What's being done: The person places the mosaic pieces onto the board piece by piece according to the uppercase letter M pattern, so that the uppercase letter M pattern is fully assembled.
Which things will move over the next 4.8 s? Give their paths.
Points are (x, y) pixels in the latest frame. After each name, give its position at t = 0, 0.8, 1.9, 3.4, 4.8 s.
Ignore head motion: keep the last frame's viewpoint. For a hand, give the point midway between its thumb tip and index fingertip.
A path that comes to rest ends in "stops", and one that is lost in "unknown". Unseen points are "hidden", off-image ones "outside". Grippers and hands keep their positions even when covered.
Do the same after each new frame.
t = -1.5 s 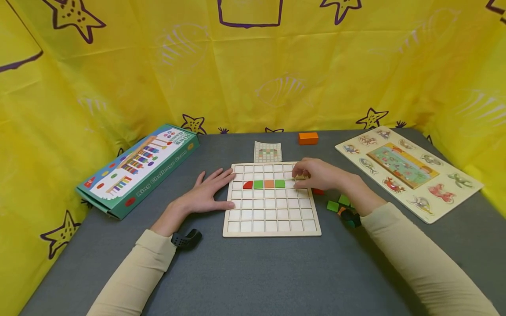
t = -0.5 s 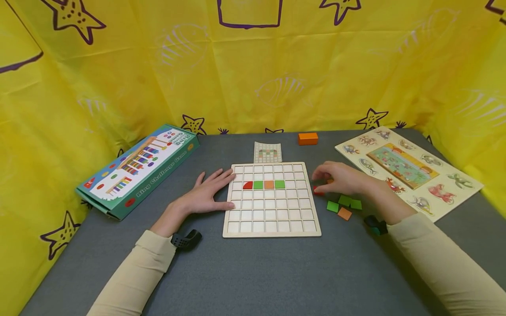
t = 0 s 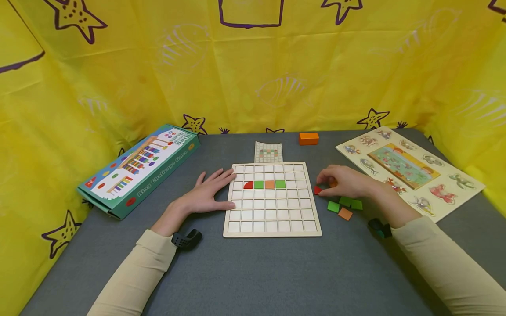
red quarter-circle mosaic piece: (318, 190) (318, 190) (315, 186) (291, 181) (291, 184)
right hand: (317, 191) (318, 192) (313, 189) (288, 185) (291, 184)

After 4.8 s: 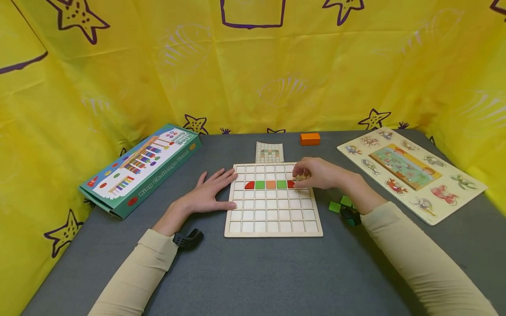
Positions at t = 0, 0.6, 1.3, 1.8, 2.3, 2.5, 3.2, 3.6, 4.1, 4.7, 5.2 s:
green square mosaic piece: (335, 207) (335, 207) (335, 207) (335, 207) (335, 207) (334, 207) (334, 207) (334, 206) (326, 200) (303, 190) (282, 188)
right hand: (292, 184) (305, 184) (320, 189) (326, 193) (331, 201) (331, 204) (332, 210) (332, 210) (323, 204) (301, 194) (281, 191)

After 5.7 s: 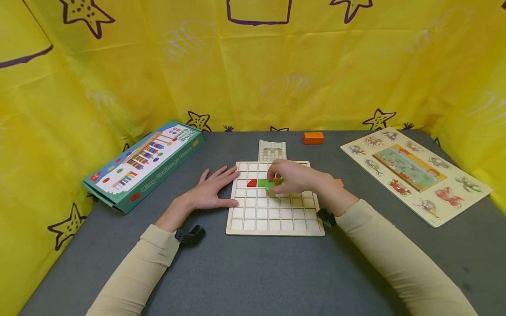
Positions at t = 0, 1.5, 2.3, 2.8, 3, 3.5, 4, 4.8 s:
green square mosaic piece: (270, 186) (252, 191) stops
right hand: (267, 189) (248, 195) (262, 184) (281, 184) (287, 183) (303, 179) (317, 178) (331, 181)

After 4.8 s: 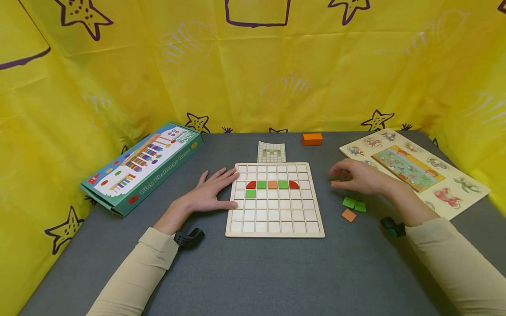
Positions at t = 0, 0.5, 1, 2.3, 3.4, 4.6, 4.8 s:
orange square mosaic piece: (336, 183) (336, 183) (337, 184) (335, 186) (307, 184) (265, 196) (259, 198)
right hand: (330, 182) (333, 184) (334, 185) (334, 188) (305, 186) (261, 198) (255, 201)

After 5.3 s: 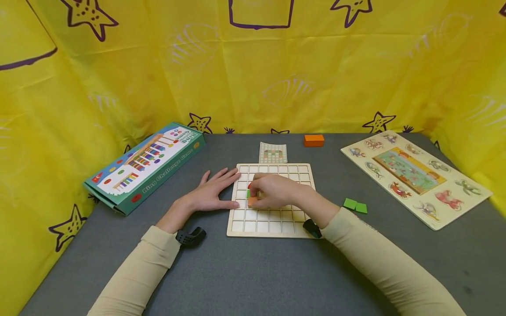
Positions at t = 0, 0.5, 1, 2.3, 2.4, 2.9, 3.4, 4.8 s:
right hand: (249, 204) (248, 206) (248, 206) (246, 205) (247, 203) (265, 194) (290, 192) (344, 202)

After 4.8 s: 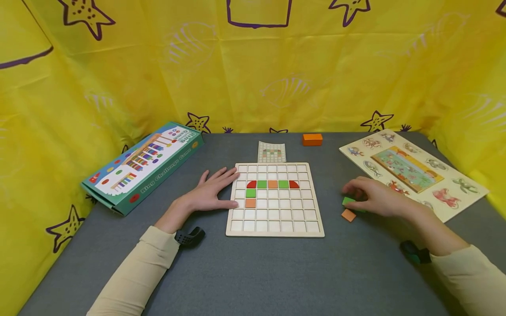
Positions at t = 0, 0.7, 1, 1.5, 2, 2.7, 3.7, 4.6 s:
green square mosaic piece: (348, 202) (347, 202) (340, 197) (314, 193) (294, 189) (276, 190) (273, 193) (273, 193)
right hand: (343, 201) (344, 205) (337, 200) (312, 196) (292, 193) (272, 193) (270, 194) (288, 186)

